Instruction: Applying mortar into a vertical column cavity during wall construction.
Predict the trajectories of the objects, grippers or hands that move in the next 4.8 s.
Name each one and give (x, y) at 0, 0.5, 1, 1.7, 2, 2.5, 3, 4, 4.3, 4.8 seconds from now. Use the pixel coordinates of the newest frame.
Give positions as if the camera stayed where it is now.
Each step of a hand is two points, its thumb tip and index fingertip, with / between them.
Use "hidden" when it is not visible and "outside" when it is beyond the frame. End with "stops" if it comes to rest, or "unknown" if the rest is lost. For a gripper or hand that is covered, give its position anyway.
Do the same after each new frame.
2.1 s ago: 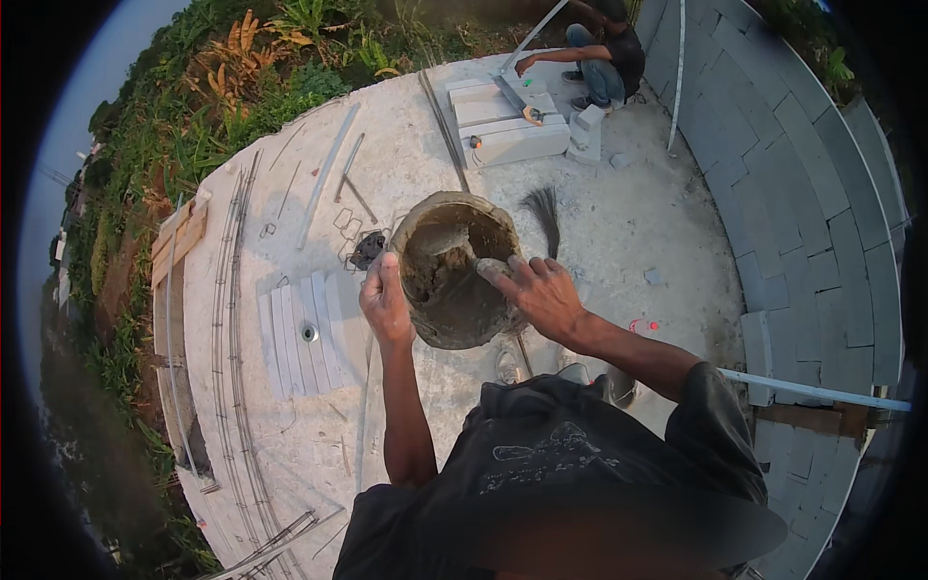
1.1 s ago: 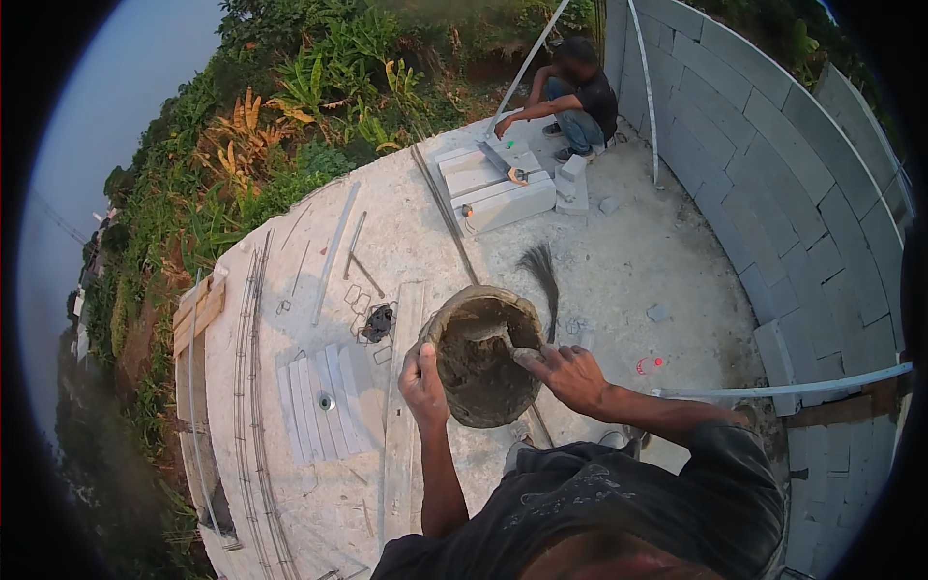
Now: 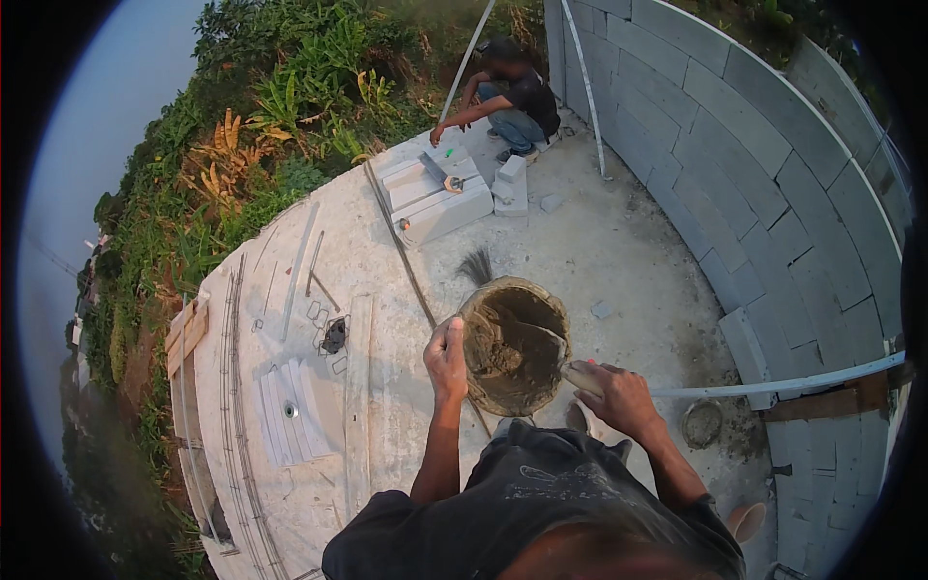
white mortar-coated bucket: (512, 347) (487, 307) (486, 309) (481, 309) (482, 309) (479, 309) (477, 309) (485, 295) (556, 287) (705, 404)
trowel with a pale handle: (560, 352) (528, 328) (531, 320) (519, 325) (518, 327) (515, 330) (511, 331) (525, 312) (596, 294) (709, 417)
left hand: (451, 322)/(459, 320) (432, 281)/(440, 286) (429, 286)/(442, 291) (424, 287)/(434, 291) (423, 287)/(434, 291) (419, 289)/(432, 292) (417, 291)/(430, 294) (432, 266)/(442, 275) (508, 246)/(514, 254) (702, 371)/(684, 369)
right hand: (579, 395)/(576, 364) (554, 371)/(555, 346) (554, 361)/(556, 337) (546, 369)/(545, 344) (545, 370)/(543, 344) (541, 372)/(539, 345) (538, 372)/(535, 346) (547, 359)/(544, 330) (603, 359)/(598, 323) (676, 462)/(696, 432)

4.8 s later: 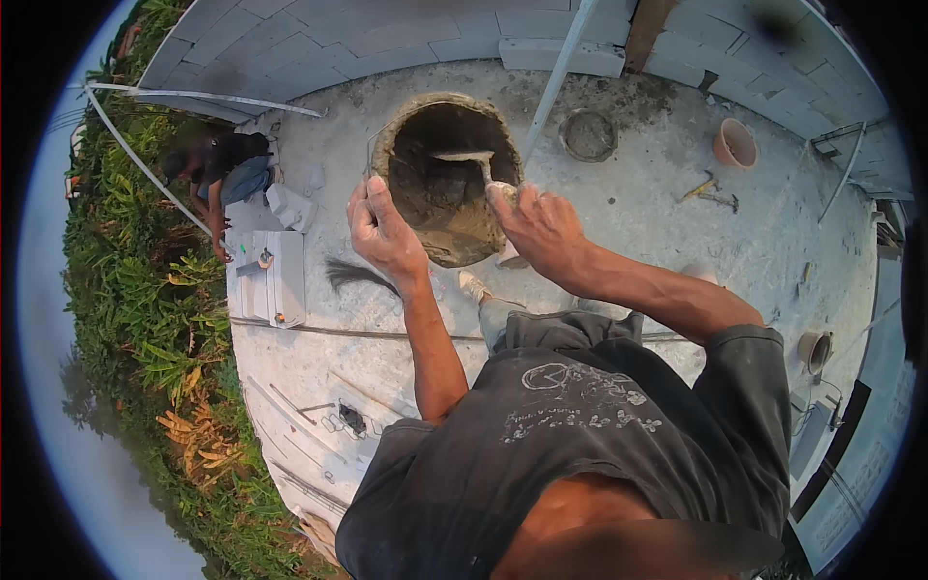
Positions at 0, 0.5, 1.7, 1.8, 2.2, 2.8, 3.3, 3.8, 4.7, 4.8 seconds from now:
white mortar-coated bucket: (445, 177) (616, 119) (729, 96) (740, 89) (723, 21) outside outside (655, 1) outside outside
trowel with a pale handle: (484, 168) (634, 156) (787, 118) (783, 75) (728, 40) (695, 51) (719, 4) outside outside outside
left hand: (382, 181)/(392, 189) (515, 83)/(539, 106) (695, 57)/(687, 72) (715, 52)/(705, 70) (706, 1)/(692, 23) outside outside outside/(607, 4) outside outside
right hand: (520, 228)/(492, 191) (667, 222)/(654, 179) (811, 152)/(808, 138) (806, 118)/(803, 104) (749, 60)/(749, 53) (725, 68)/(713, 56) (753, 16)/(736, 2) outside outside outside

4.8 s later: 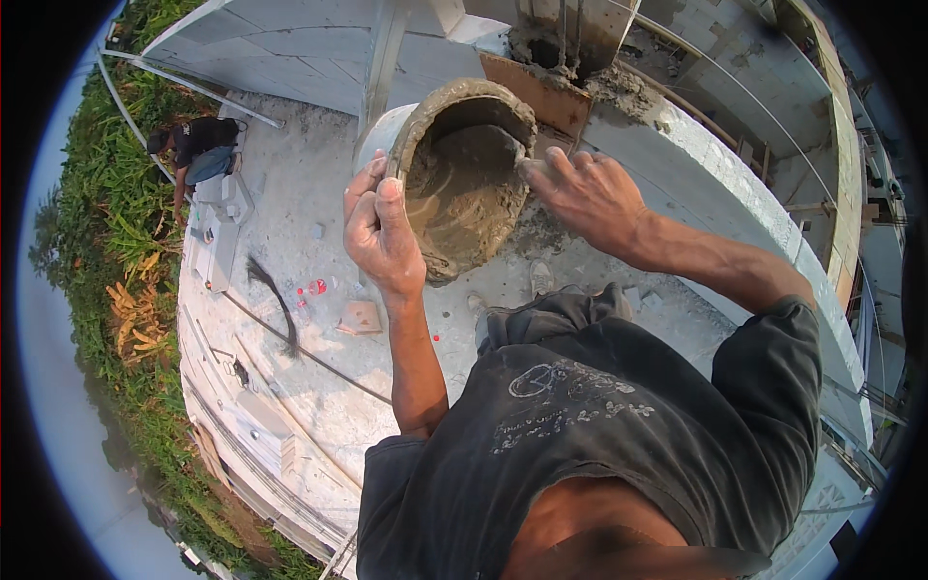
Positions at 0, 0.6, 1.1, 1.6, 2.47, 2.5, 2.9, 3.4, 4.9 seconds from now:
white mortar-coated bucket: (455, 177) (453, 149) (450, 157) (450, 147) (434, 169) (435, 171) (455, 184) (416, 265) (427, 389)
trowel with a pale handle: (518, 154) (516, 130) (497, 101) (491, 113) (490, 165) (493, 174) (500, 227) (635, 114) (487, 250)
left hand: (384, 179)/(399, 171) (334, 165)/(371, 147) (318, 178)/(356, 150) (335, 172)/(369, 154) (339, 198)/(365, 204) (336, 198)/(364, 200) (338, 196)/(367, 179) (327, 289)/(347, 281) (412, 415)/(420, 412)
right hand: (568, 195)/(536, 165) (590, 180)/(546, 162) (578, 158)/(537, 145) (564, 168)/(520, 147) (544, 186)/(526, 158) (548, 195)/(527, 162) (565, 245)/(541, 205) (692, 141)/(667, 124) (497, 258)/(492, 241)

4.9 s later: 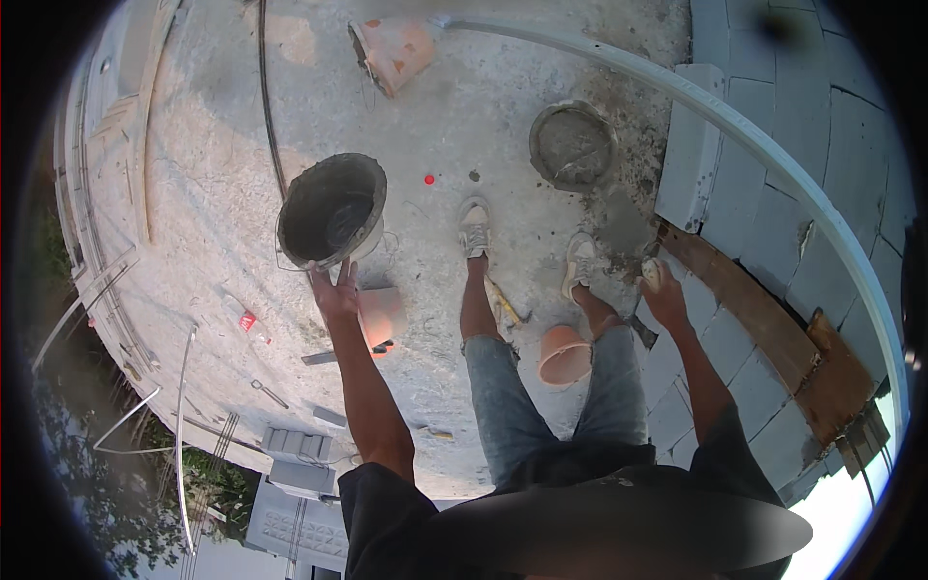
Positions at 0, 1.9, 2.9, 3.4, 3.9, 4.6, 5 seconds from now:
white mortar-coated bucket: (332, 213) (396, 251) stops
trowel with a pale handle: (638, 255) (628, 243) (592, 159) (607, 170) (567, 174) (660, 280) (792, 492)
left hand: (307, 265)/(312, 258) (491, 389)/(486, 370) (479, 339)/(453, 333) (479, 337)/(459, 335) (473, 340)/(456, 340) (489, 364)/(474, 336) (482, 284)/(461, 262)
right hand: (639, 281)/(652, 260) (620, 226)/(630, 211) (587, 192)/(604, 176) (616, 195)/(614, 178) (565, 194)/(571, 175) (664, 330)/(682, 301) (768, 533)/(791, 501)

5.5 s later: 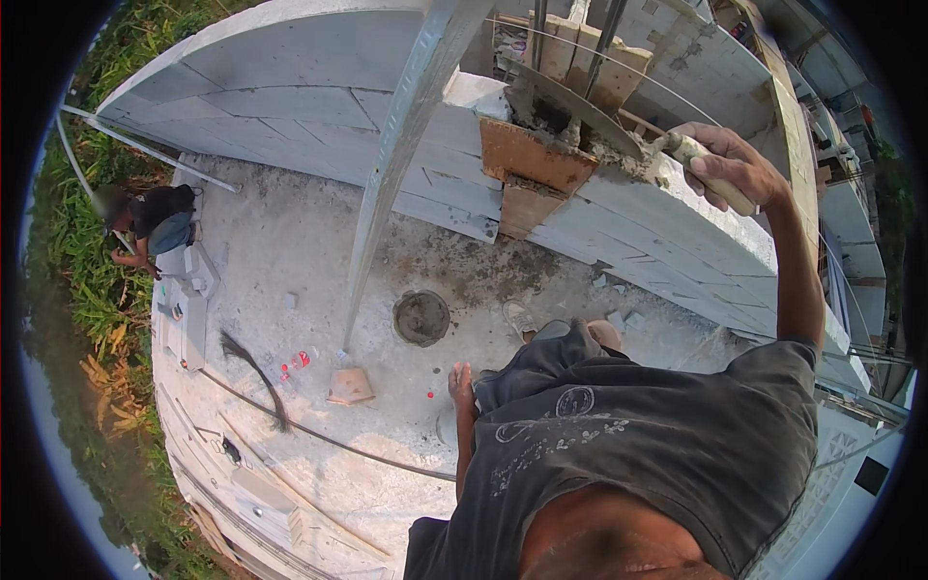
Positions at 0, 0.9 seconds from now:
trowel with a pale handle: (638, 149) (446, 299)
left hand: (469, 366)/(459, 358) (521, 420)/(506, 429)
right hand: (692, 166)/(667, 152) (465, 298)/(458, 292)

